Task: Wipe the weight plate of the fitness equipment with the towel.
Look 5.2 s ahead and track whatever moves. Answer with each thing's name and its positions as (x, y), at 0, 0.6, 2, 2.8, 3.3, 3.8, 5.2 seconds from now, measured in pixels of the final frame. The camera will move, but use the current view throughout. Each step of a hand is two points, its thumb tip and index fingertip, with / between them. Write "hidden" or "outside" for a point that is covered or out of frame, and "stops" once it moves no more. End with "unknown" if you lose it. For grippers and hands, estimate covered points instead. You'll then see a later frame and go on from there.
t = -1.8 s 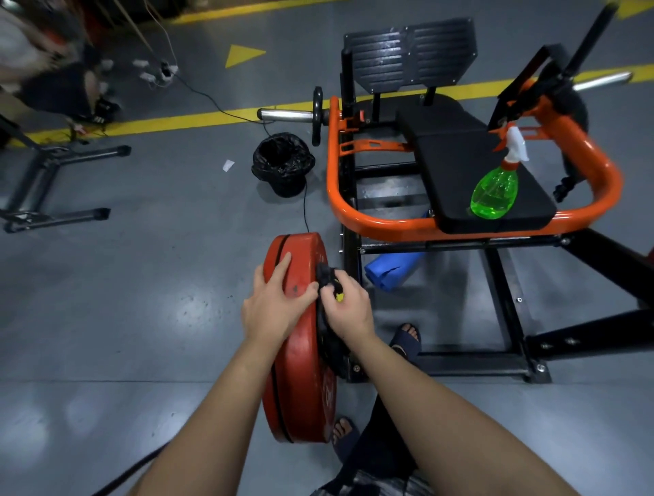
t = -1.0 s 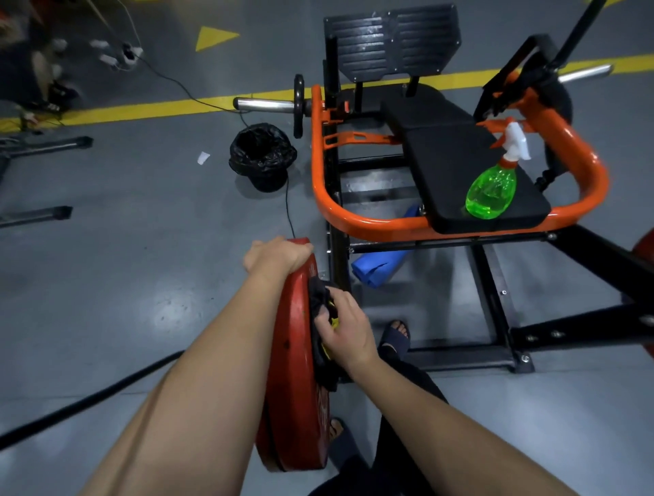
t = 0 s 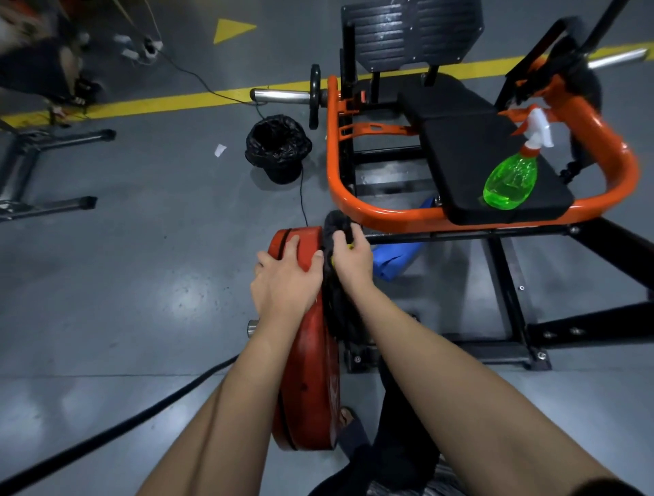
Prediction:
yellow and black towel: (340, 281) (352, 243) (335, 295) (333, 290) (334, 293) (336, 303) (342, 290)
red weight plates: (306, 346) (283, 268) (303, 341) (304, 335) (304, 336) stops
left hand: (317, 249)/(292, 235) (351, 189)/(328, 196) (316, 220)/(283, 225) (304, 217)/(296, 221) (332, 229)/(292, 220) (322, 246)/(288, 223) (317, 244)/(278, 225)
right hand: (335, 233)/(333, 233) (330, 273)/(337, 257) (332, 278)/(334, 266) (329, 248)/(329, 251) (332, 278)/(333, 278) (336, 281)/(334, 278) (332, 231)/(330, 239)

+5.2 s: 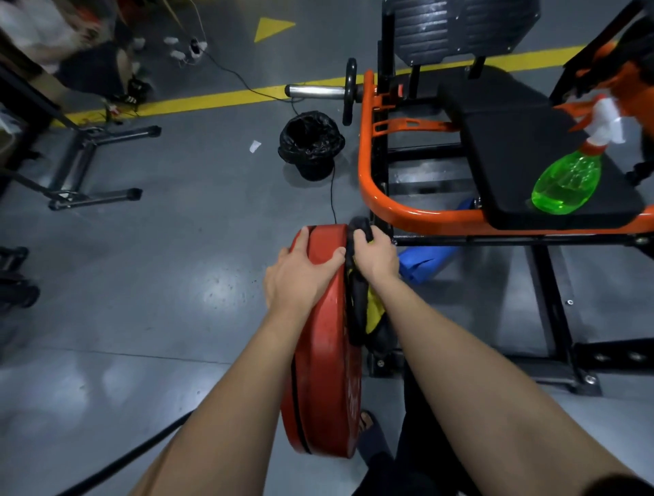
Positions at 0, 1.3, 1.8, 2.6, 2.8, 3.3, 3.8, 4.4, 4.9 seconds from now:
yellow and black towel: (366, 295) (358, 307) (357, 314) (365, 298) (363, 314) (403, 290) outside (611, 187) (552, 191)
red weight plates: (323, 346) (323, 351) (335, 350) (325, 344) (324, 345) (351, 285) stops
left hand: (341, 246)/(303, 224) (339, 295)/(277, 252) (368, 227)/(319, 224) (340, 244)/(293, 221) (338, 250)/(306, 236) (307, 214)/(284, 206) outside (625, 166)/(607, 134) (559, 168)/(538, 153)
right hand: (359, 233)/(357, 241) (357, 285)/(358, 284) (358, 291)/(357, 281) (355, 244)/(354, 248) (357, 282)/(357, 286) (409, 221)/(406, 232) outside outside (598, 138)/(602, 138)

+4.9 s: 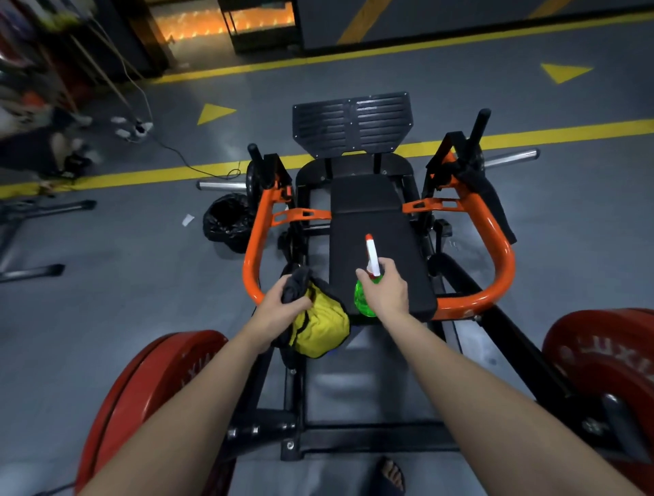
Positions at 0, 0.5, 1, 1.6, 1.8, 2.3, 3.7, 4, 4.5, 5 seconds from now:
yellow and black towel: (315, 319) (274, 322) (64, 360) (115, 298) (203, 292) (484, 383) outside outside outside (590, 373)
green spray bottle: (369, 289) (325, 315) (145, 371) (163, 366) (243, 367) outside outside outside outside outside
left hand: (314, 303)/(310, 287) (265, 306)/(266, 290) (46, 346)/(73, 307) (122, 276)/(133, 247) (215, 273)/(232, 246) (499, 360)/(504, 343) outside outside outside (596, 331)/(566, 325)
right hand: (363, 269)/(372, 265) (321, 298)/(326, 296) (132, 352)/(148, 349) (175, 341)/(190, 342) (258, 341)/(264, 343) (530, 436)/(525, 451) outside outside outside outside

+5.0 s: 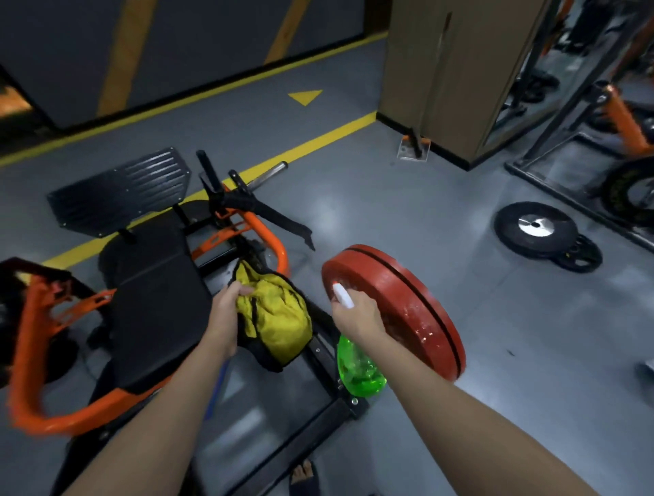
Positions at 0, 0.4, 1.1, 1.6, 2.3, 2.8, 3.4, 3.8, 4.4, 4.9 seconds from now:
yellow and black towel: (274, 317) (158, 328) (60, 377) (160, 329) (416, 285) (403, 284) (405, 288) (365, 261) (381, 264) (408, 299)
green spray bottle: (358, 358) (216, 317) (134, 331) (193, 315) stops
red weight plates: (396, 312) (396, 312) (396, 312) (396, 312) (386, 326) (375, 326) (373, 330) (380, 340) (384, 336) (378, 328)
left hand: (250, 289)/(256, 292) (123, 307)/(140, 310) (13, 366)/(34, 362) (108, 307)/(140, 303) (375, 243)/(382, 239) (393, 238)/(404, 256) (369, 235)/(369, 243) (339, 244)/(343, 235) (384, 253)/(392, 248) (377, 254)/(375, 247)
right hand: (337, 300)/(337, 308) (202, 291)/(201, 294) (126, 325)/(143, 317) (191, 300)/(194, 302) (423, 273)/(422, 253) (387, 297)/(407, 265) (398, 301)/(403, 276) (358, 262)/(366, 244) (374, 275)/(389, 260) (398, 320)/(420, 298)

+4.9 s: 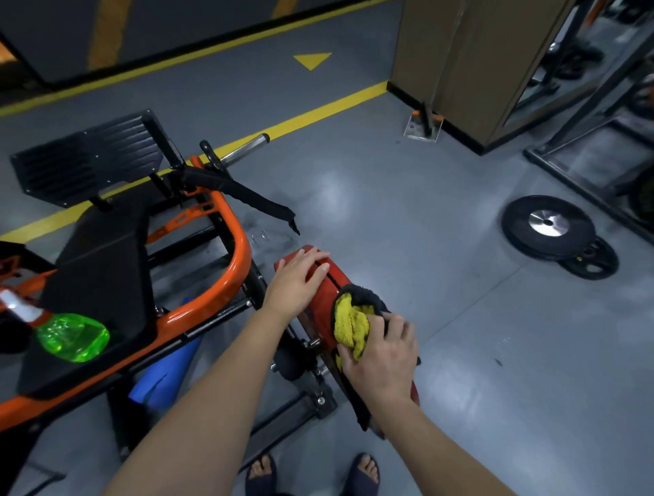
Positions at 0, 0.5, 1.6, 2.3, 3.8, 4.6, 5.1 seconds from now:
yellow and black towel: (357, 327) (308, 269) (337, 306) (339, 302) (357, 323) (319, 281) (344, 311)
red weight plates: (342, 337) (343, 354) (342, 349) (346, 344) (339, 336) (356, 354) (346, 347)
left hand: (325, 266)/(327, 255) (282, 284)/(288, 264) (326, 284)/(322, 259) (314, 258)/(313, 253) (336, 260)/(337, 271) (292, 270)/(302, 249) (337, 279)/(342, 273)
right hand: (341, 352)/(371, 328) (296, 274)/(320, 257) (325, 312)/(353, 296) (330, 313)/(358, 298) (340, 338)/(372, 312) (311, 291)/(331, 270) (332, 324)/(358, 300)

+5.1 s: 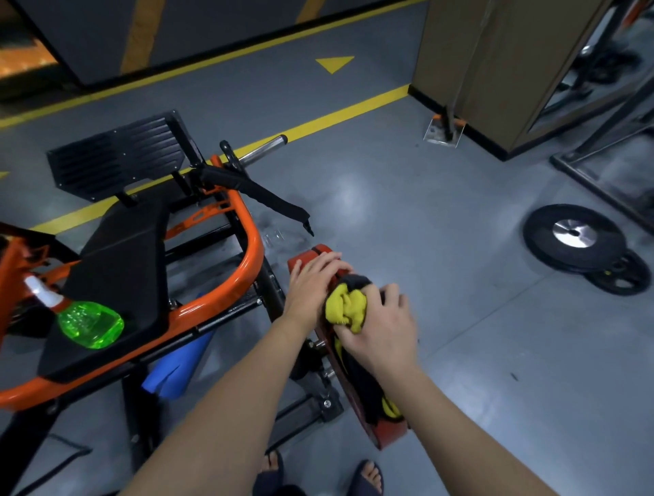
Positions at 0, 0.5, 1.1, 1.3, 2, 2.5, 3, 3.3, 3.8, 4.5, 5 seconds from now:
yellow and black towel: (350, 312) (371, 353) (320, 269) (315, 268) (331, 282) (354, 319) (336, 287) (369, 335) (321, 271) (316, 261) (358, 324)
red weight plates: (349, 348) (347, 331) (346, 349) (350, 350) (354, 354) (340, 344) (356, 357) (341, 342) (349, 348) (345, 344) (338, 325)
left hand: (345, 279)/(351, 274) (341, 254)/(337, 257) (286, 256)/(293, 243) (283, 257)/(294, 242) (328, 264)/(336, 256) (345, 288)/(356, 273) (327, 268)/(338, 254) (367, 291)/(366, 296) (333, 243)/(331, 250) (317, 249)/(319, 248) (355, 262)/(341, 280)
right hand: (337, 324)/(365, 302) (358, 365)/(384, 336) (309, 269)/(335, 254) (301, 266)/(323, 247) (321, 288)/(346, 270) (341, 333)/(369, 312) (326, 297)/(348, 273) (353, 346)/(382, 321) (311, 279)/(335, 258) (304, 265)/(327, 246) (343, 333)/(368, 310)

